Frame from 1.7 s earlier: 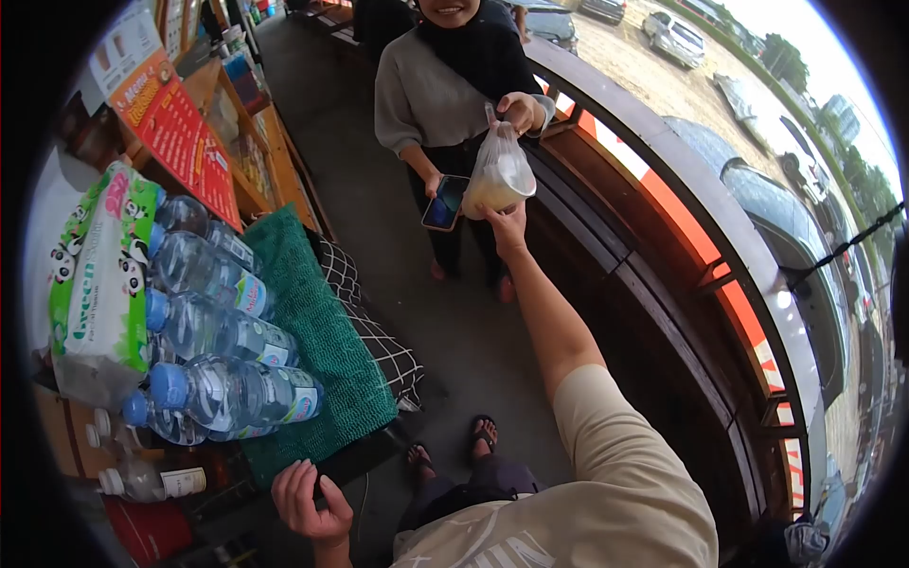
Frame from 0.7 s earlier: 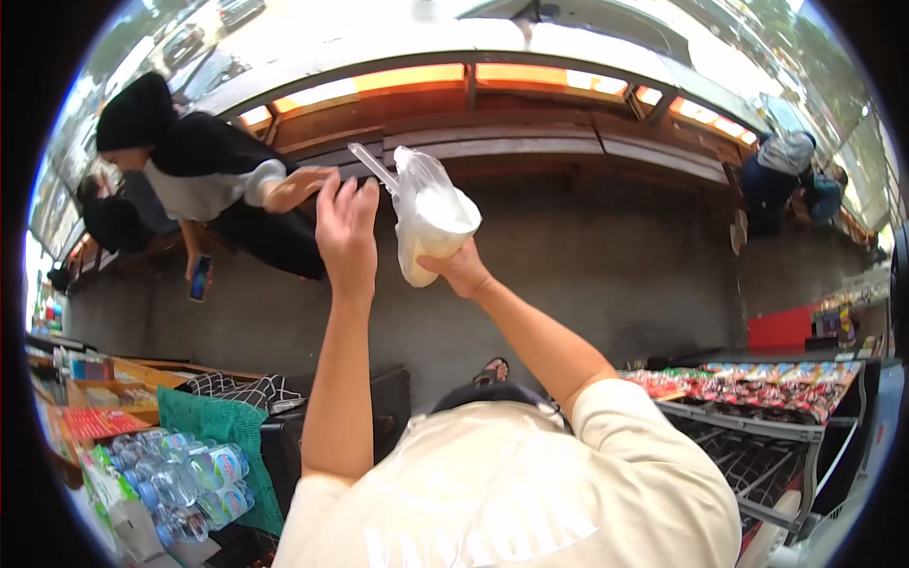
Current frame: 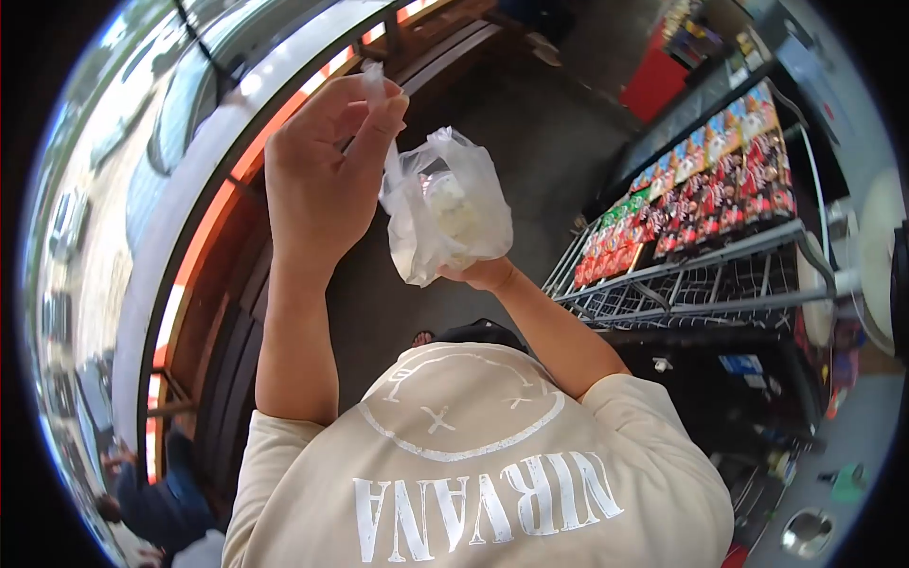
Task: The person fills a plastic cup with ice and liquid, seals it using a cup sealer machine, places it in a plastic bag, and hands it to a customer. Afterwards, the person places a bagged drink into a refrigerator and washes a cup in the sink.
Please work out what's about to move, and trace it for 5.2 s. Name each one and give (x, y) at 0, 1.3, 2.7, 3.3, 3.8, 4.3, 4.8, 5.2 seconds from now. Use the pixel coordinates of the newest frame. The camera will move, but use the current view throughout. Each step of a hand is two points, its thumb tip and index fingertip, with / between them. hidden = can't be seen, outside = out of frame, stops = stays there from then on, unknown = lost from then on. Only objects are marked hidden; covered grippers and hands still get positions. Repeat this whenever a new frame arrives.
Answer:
drink cup in a plastic bag: (447, 210) (653, 328) (728, 329) (738, 309) (753, 345) hidden hidden hidden
black refrigerator door: (699, 390) (732, 417) (709, 499) (690, 498) (683, 489) (721, 411) (713, 364) (713, 364)
left hand: (405, 104)/(399, 97) (617, 290)/(629, 263) (742, 316)/(731, 287) (746, 304)/(732, 275) (634, 396)/(647, 383) (434, 321)/(430, 314) (422, 316)/(418, 313) (454, 323)/(449, 318)
right hand: (429, 275)/(434, 199) (783, 330)/(798, 345) outside outside outside (761, 422)/(772, 432) (602, 396)/(612, 392) (533, 434)/(524, 435)

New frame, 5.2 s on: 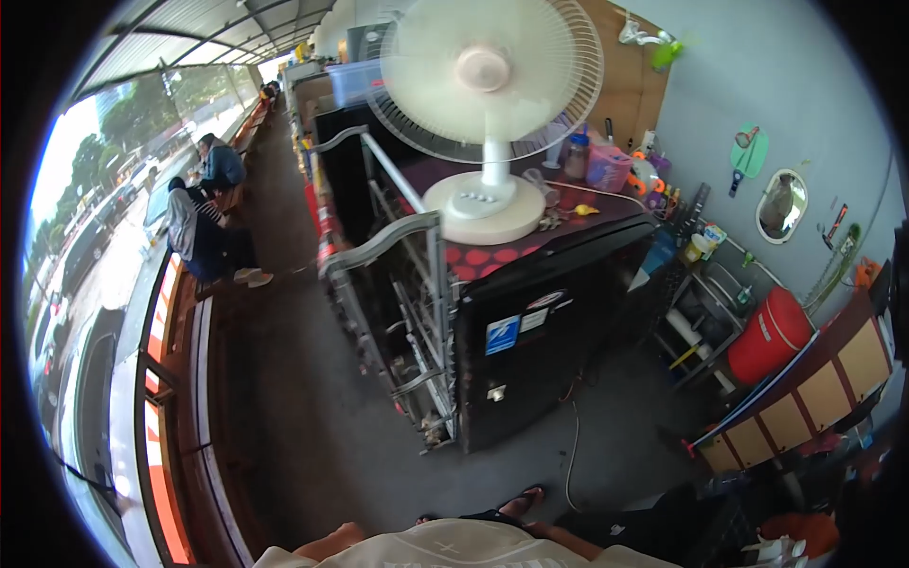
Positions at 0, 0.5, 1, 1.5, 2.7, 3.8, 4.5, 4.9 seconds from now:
clear plastic cup: hidden hidden hidden (657, 226) (657, 226) (724, 288) (746, 290) (784, 312)
left hand: (369, 533)/(366, 532) (511, 460)/(509, 459) (518, 427)/(511, 426) (596, 379)/(590, 380) (669, 238)/(665, 231) (730, 248)/(728, 245) (694, 254)/(691, 249) (696, 258)/(696, 255)
right hand: (516, 520)/(515, 526) (588, 485)/(587, 491) (623, 458)/(619, 469) (669, 403)/(667, 410) (719, 360)/(715, 366) (737, 271)/(736, 266) (758, 266)/(761, 273) (786, 281)/(796, 290)

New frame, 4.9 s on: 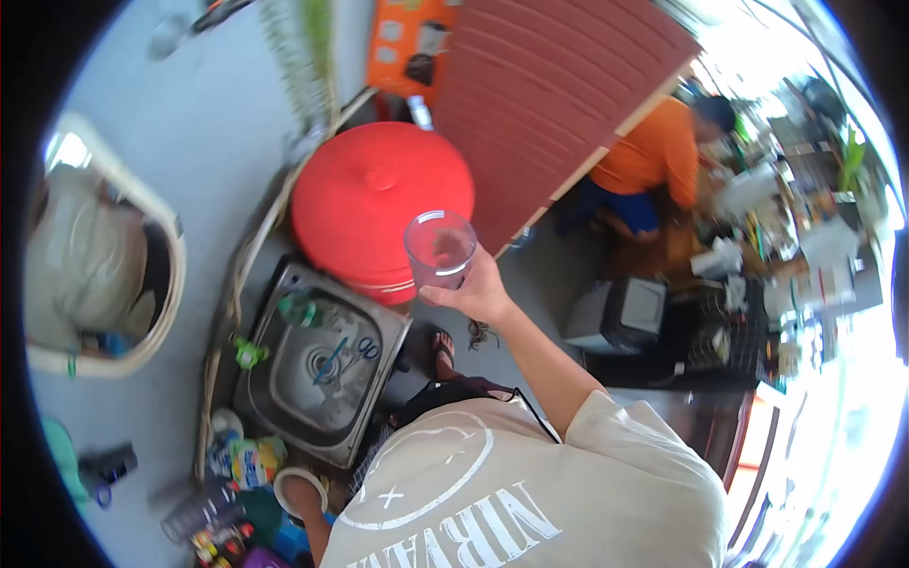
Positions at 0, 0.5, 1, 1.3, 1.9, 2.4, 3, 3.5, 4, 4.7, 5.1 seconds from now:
clear plastic cup: (440, 251) (652, 229) (682, 213) (618, 196) (299, 362) (306, 406) (335, 390) (347, 386) (363, 369) (320, 369) (304, 375)
left hand: (308, 470)/(294, 467) (346, 411)/(330, 405) (381, 394)/(365, 391) (375, 403)/(361, 402) (310, 454)/(303, 457) (325, 426)/(287, 400) (254, 423)/(265, 444) (253, 339)/(241, 351) (275, 365)/(286, 359) (292, 343)/(294, 347) (296, 343)/(306, 338)
right hand: (425, 290)/(437, 232) (651, 224)/(662, 215) (681, 207)/(688, 201) (630, 215)/(638, 186) (398, 401)/(352, 346) (368, 420)/(333, 388) (377, 408)/(355, 378) (367, 409)/(355, 370) (371, 394)/(366, 357) (321, 369)/(313, 347) (308, 357)/(311, 344)

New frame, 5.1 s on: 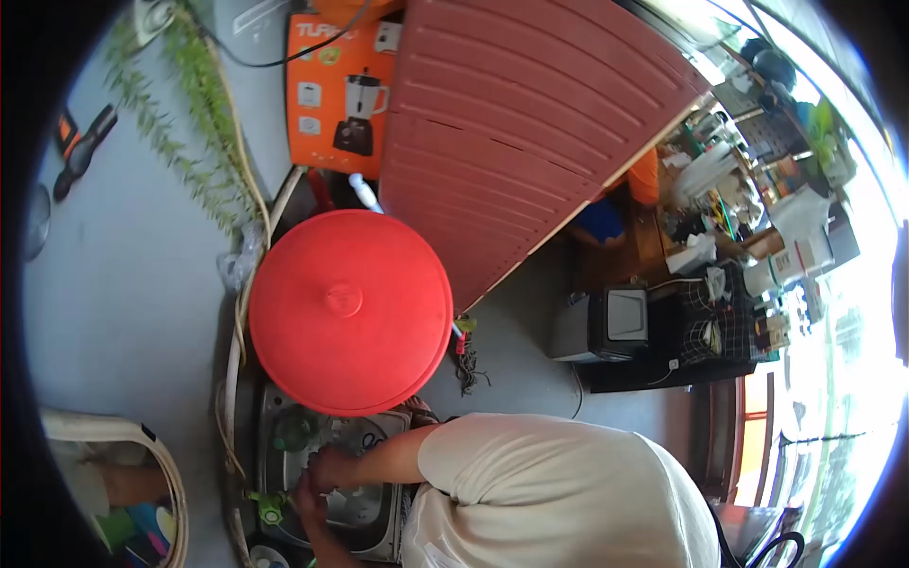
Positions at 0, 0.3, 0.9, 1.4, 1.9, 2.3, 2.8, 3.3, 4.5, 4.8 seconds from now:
clear plastic cup: (315, 480) (310, 477) (317, 480) (317, 480) (314, 493) (315, 502) (326, 507) (327, 495) (314, 522) (312, 515)
yellow sponge: hidden hidden hidden hidden hidden hidden hidden outside (306, 551) (295, 549)
left hand: (303, 468)/(310, 457) (301, 465)/(306, 458) (296, 472)/(302, 476) (296, 473)/(303, 472) (315, 522)/(308, 520) outside outside outside (299, 532)/(294, 525) (292, 526)/(288, 523)
right hand: (323, 484)/(319, 467) (340, 492)/(333, 472) (337, 493)/(327, 464) (317, 468)/(325, 461) (338, 501)/(340, 482) (335, 512)/(341, 490) (343, 517)/(348, 494) (341, 501)/(349, 480) (299, 493)/(305, 487) (297, 478)/(299, 479)

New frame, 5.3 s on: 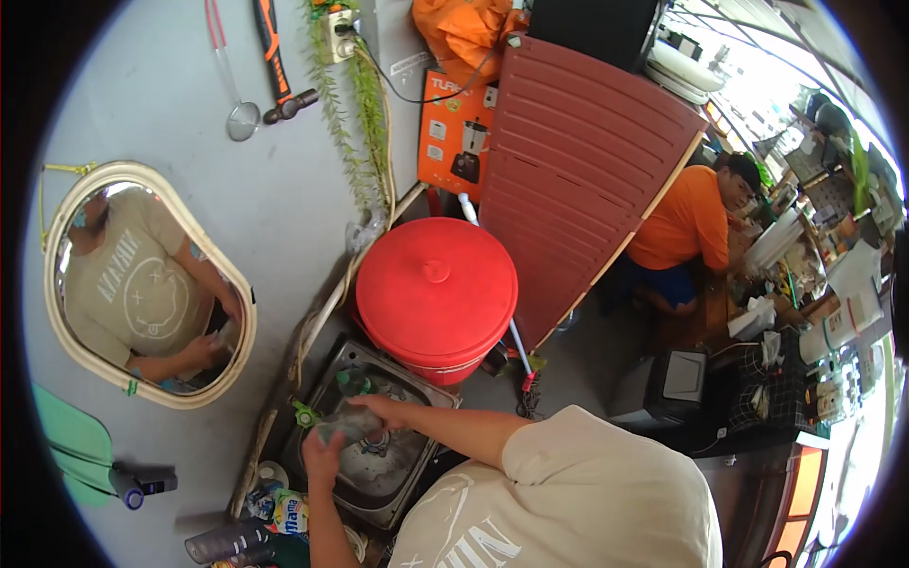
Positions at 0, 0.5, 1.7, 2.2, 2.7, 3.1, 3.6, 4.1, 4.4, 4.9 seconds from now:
clear plastic cup: (349, 423) (336, 447) (341, 469) (331, 476) (329, 468) (329, 476) (370, 422) (342, 416) (355, 436) (331, 435)
yellow sponge: (325, 433) (311, 443) hidden hidden (276, 458) (320, 503) (335, 545) stops
left hand: (346, 436)/(336, 426) (318, 435)/(319, 434) (290, 439)/(302, 456) (275, 447)/(285, 459) (256, 463)/(278, 466) (286, 508)/(301, 517) (319, 504)/(313, 510) (309, 405)/(302, 417) (304, 403)/(304, 417) (313, 432)/(315, 433)
right hand: (349, 398)/(349, 404) (356, 450)/(343, 426) (329, 473)/(324, 464) (315, 471)/(313, 472) (320, 467)/(314, 470) (340, 488)/(313, 465) (366, 442)/(362, 417) (339, 441)/(335, 412) (322, 438)/(322, 425) (331, 445)/(326, 423)

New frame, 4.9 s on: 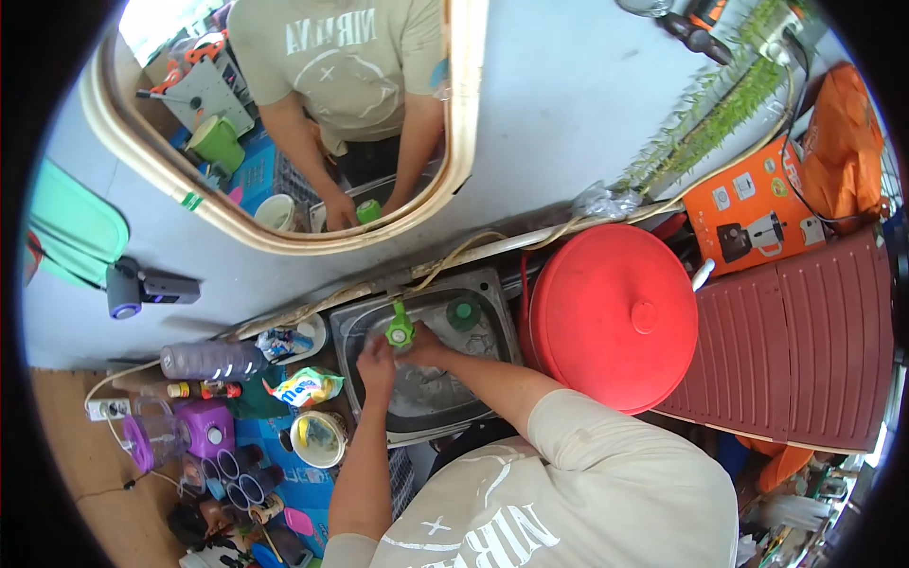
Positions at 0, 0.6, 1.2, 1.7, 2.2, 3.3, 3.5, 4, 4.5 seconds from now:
clear plastic cup: (402, 348) (433, 352) (442, 353) (439, 356) (447, 346) (434, 327) (441, 326) (429, 338) (444, 338)
left hand: (389, 337)/(388, 335) (427, 328)/(427, 334) (445, 338)/(442, 329) (442, 337)/(424, 318) (435, 323)/(430, 311) (411, 331)/(431, 328) (416, 326)/(422, 334) (435, 335)/(411, 315) (436, 331)/(418, 320)
right hand: (393, 354)/(406, 327) (442, 376)/(449, 361) (449, 381)/(457, 347) (452, 388)/(453, 355) (461, 365)/(459, 329) (499, 311)/(495, 293) (500, 311)/(496, 295) (499, 317)/(494, 303) (498, 319)/(495, 308)

